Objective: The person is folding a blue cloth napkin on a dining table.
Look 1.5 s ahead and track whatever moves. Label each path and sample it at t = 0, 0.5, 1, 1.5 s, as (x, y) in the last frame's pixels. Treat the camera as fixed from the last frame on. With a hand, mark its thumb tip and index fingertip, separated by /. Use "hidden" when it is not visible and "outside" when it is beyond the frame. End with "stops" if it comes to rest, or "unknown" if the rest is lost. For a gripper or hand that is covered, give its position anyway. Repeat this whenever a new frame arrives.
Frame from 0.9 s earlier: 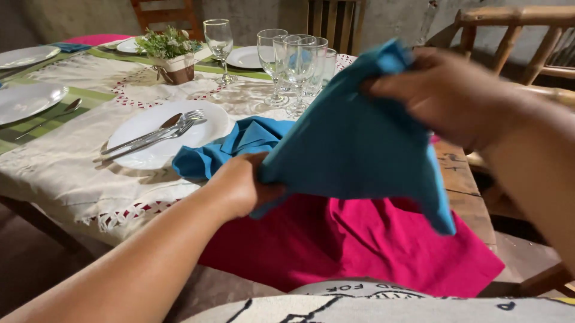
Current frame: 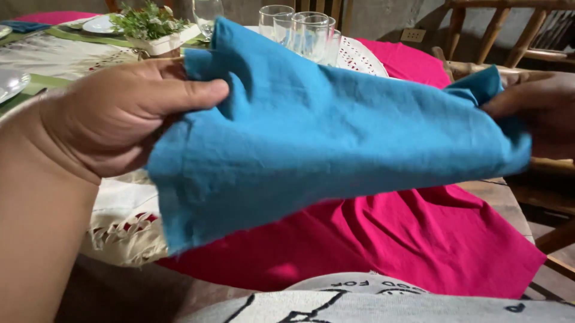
blue cloth napkin: (323, 135) (275, 137) (262, 98) (266, 120)
left hand: (219, 90)/(253, 87) (221, 115)/(225, 124) (194, 104)/(215, 108) (236, 142)/(223, 155)
right hand: (461, 100)/(440, 105) (352, 145)/(346, 143) (357, 85)/(343, 93) (315, 134)/(323, 142)

